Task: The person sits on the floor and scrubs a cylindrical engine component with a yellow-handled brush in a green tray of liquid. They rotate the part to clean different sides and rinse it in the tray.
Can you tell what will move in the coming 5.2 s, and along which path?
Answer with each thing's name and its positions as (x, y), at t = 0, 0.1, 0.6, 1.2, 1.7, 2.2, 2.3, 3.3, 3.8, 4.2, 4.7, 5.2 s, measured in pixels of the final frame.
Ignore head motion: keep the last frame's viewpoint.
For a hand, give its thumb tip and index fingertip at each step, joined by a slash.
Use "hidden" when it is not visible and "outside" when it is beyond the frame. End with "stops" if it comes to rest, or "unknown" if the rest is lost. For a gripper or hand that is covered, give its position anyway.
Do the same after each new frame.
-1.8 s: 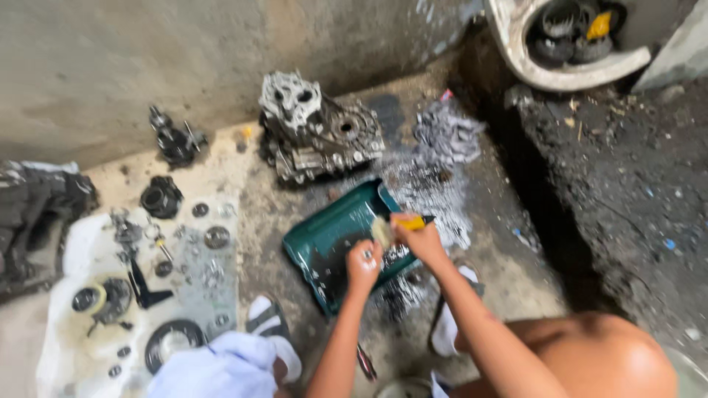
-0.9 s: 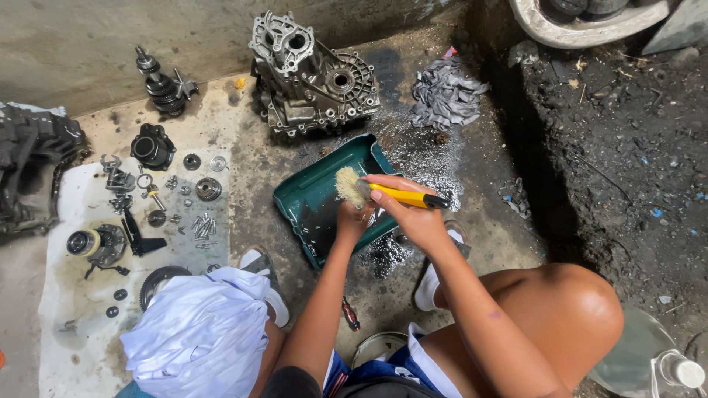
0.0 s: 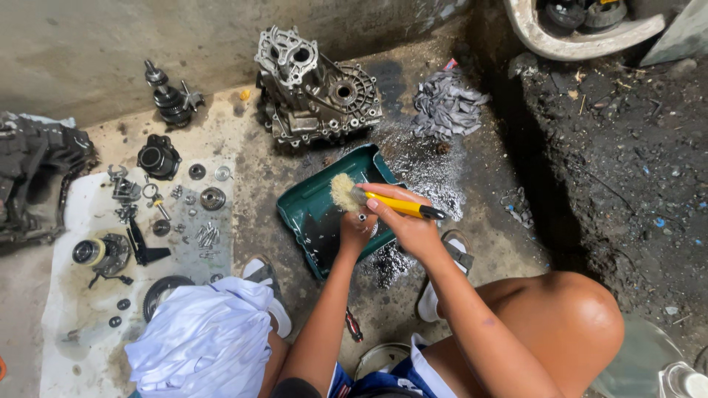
yellow-handled brush: (385, 201) (384, 201) (384, 201) (384, 203) (385, 206) (383, 208) (384, 208) (389, 201) (420, 175) (440, 173) stops
cylindrical metal gear shaft: (362, 219) (362, 219) (362, 219) (361, 219) (361, 222) (361, 223) (361, 223) (364, 222) (349, 211) (346, 203) (345, 204) (333, 202)
left hand: (375, 212)/(372, 216) (375, 214)/(372, 216) (374, 212)/(372, 212) (372, 213)/(371, 211) (372, 212)/(368, 205) (373, 211)/(368, 204) (372, 211)/(368, 204) (372, 209)/(371, 204) (344, 181)/(351, 205) (331, 170)/(336, 201) (328, 170)/(334, 201) (309, 166)/(314, 200)
right hand: (372, 203)/(364, 190) (370, 203)/(364, 189) (373, 203)/(365, 189) (373, 204)/(365, 190) (372, 209)/(365, 194) (372, 210)/(364, 197) (372, 211)/(364, 197) (379, 197)/(373, 188) (412, 168)/(405, 157) (433, 162)/(427, 152) (425, 163)/(417, 154) (428, 158)/(420, 149)

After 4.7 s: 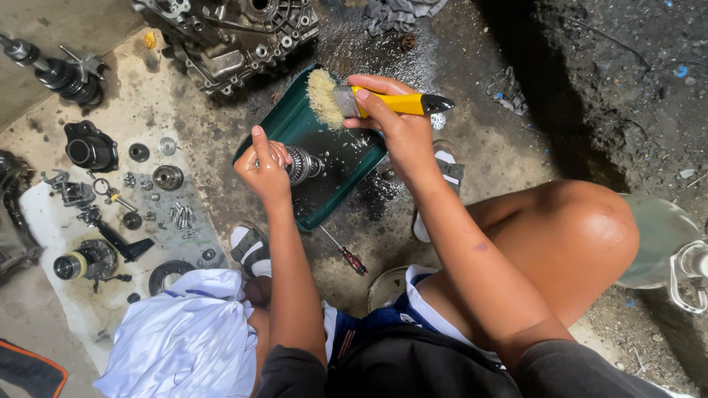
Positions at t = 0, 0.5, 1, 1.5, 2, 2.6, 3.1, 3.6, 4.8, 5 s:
yellow-handled brush: (378, 103) (380, 97) (382, 97) (370, 100) (374, 100) (344, 132) (342, 165) (342, 133) (285, 155) (284, 155)
cylindrical metal gear shaft: (290, 164) (274, 166) (268, 169) (272, 171) (273, 171) (302, 171) (283, 169) (292, 167) (307, 158) (307, 158)
left hand: (254, 129)/(276, 164) (226, 133)/(250, 171) (214, 138)/(240, 177) (233, 136)/(253, 175) (230, 137)/(251, 175) (280, 145)/(299, 167) (289, 152)/(289, 147) (296, 152)/(292, 154) (315, 149)/(314, 147) (315, 149)/(315, 147)
right hand: (363, 93)/(352, 80) (365, 85)/(354, 72) (367, 86)/(357, 73) (356, 90)/(347, 78) (360, 92)/(350, 80) (335, 130)/(335, 124) (341, 173)/(328, 160) (333, 128)/(328, 123) (289, 167)/(273, 154) (286, 167)/(270, 154)

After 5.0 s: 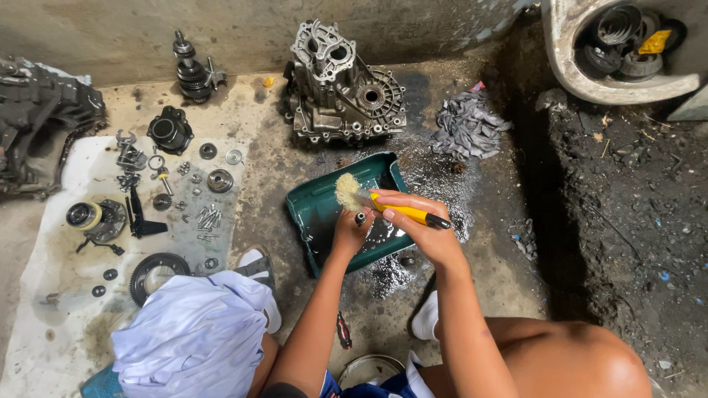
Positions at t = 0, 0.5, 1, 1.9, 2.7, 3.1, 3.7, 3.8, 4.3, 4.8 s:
yellow-handled brush: (388, 205) (396, 205) (399, 208) (398, 209) (390, 212) (383, 235) (407, 208) (406, 209) (385, 215) (386, 213)
right hand: (386, 214)/(378, 200) (394, 214)/(386, 199) (396, 215)/(389, 201) (396, 217)/(388, 203) (385, 209)/(383, 205) (381, 247)/(373, 223) (407, 204)/(401, 198) (404, 207)/(398, 199) (384, 223)/(376, 212) (385, 220)/(377, 210)

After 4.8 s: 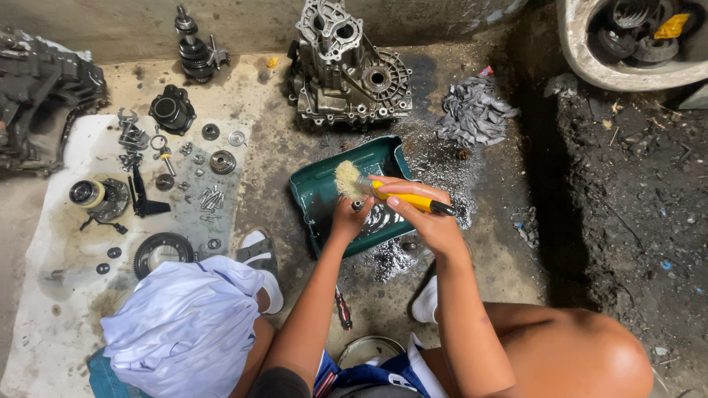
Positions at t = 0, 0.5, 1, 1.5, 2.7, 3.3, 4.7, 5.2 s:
yellow-handled brush: (391, 193) (390, 194) (392, 196) (390, 196) (465, 162) (469, 166) (381, 214) (374, 197)
cylindrical metal gear shaft: (357, 207) (357, 205) (356, 206) (355, 205) (350, 216) (347, 195) (342, 206) (342, 212)
left hand: (373, 200)/(368, 200) (371, 199)/(367, 195) (370, 200)/(366, 195) (369, 200)/(366, 193) (345, 181)/(351, 202) (331, 157)/(335, 188) (338, 185)/(342, 186) (332, 188)/(343, 193)
right hand: (389, 201)/(381, 191) (390, 203)/(381, 192) (390, 205)/(381, 194) (388, 206)/(380, 196) (483, 168)/(474, 154) (482, 166)/(472, 156) (377, 229)/(377, 213) (372, 200)/(372, 191)

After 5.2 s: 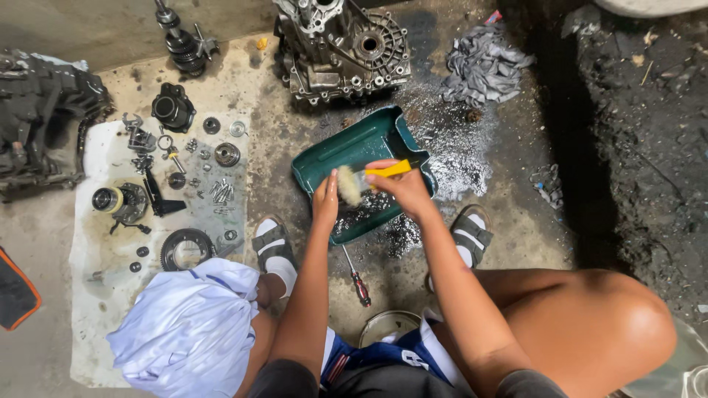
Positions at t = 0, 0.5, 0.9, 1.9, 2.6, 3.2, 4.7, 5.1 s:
yellow-handled brush: (372, 178) (379, 194) (383, 201) (392, 185) (383, 184) (398, 193) (385, 191) (393, 194)
left hand: (330, 172)/(344, 176) (325, 183)/(344, 175) (335, 182)/(341, 177) (338, 190)/(333, 176) (345, 184)/(338, 181) (363, 192)/(349, 188) (349, 200)/(336, 192) (346, 195)/(335, 187)
right hand: (370, 181)/(370, 171) (371, 187)/(371, 183) (372, 190)/(370, 187) (392, 192)/(385, 173) (378, 182)/(379, 168) (391, 184)/(390, 178) (381, 195)/(379, 186) (387, 194)/(382, 187)

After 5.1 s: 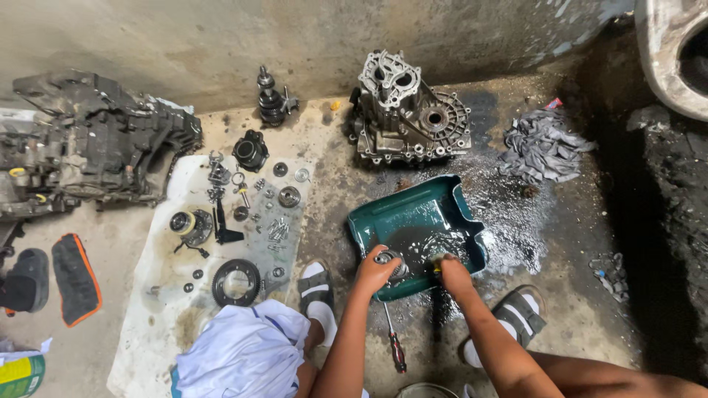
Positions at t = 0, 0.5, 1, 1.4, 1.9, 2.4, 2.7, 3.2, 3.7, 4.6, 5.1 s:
yellow-handled brush: (441, 265) (442, 255) (433, 260) (443, 262) (445, 262) (441, 259) (436, 268) (445, 265) (443, 251) (444, 263) (438, 266)
cylindrical metal gear shaft: (391, 265) (395, 268) (394, 266) (393, 269) (387, 273) (388, 272) (391, 272) (392, 274) (397, 276) (404, 271) (399, 270)
left hand: (398, 261)/(387, 251) (405, 264)/(389, 256) (410, 270)/(397, 250) (407, 263)/(392, 246) (399, 272)/(381, 249) (393, 286)/(380, 260) (397, 288)/(389, 257) (397, 289)/(387, 259) (405, 288)/(393, 265) (414, 282)/(403, 255) (411, 281)/(393, 257)
right hand: (436, 264)/(431, 256) (432, 247)/(432, 246) (426, 253)/(427, 249) (430, 254)/(433, 257) (440, 257)/(445, 251) (436, 246)/(435, 245) (424, 260)/(426, 256) (436, 256)/(430, 262) (437, 248)/(442, 243) (435, 255)/(441, 252) (434, 257)/(441, 258)

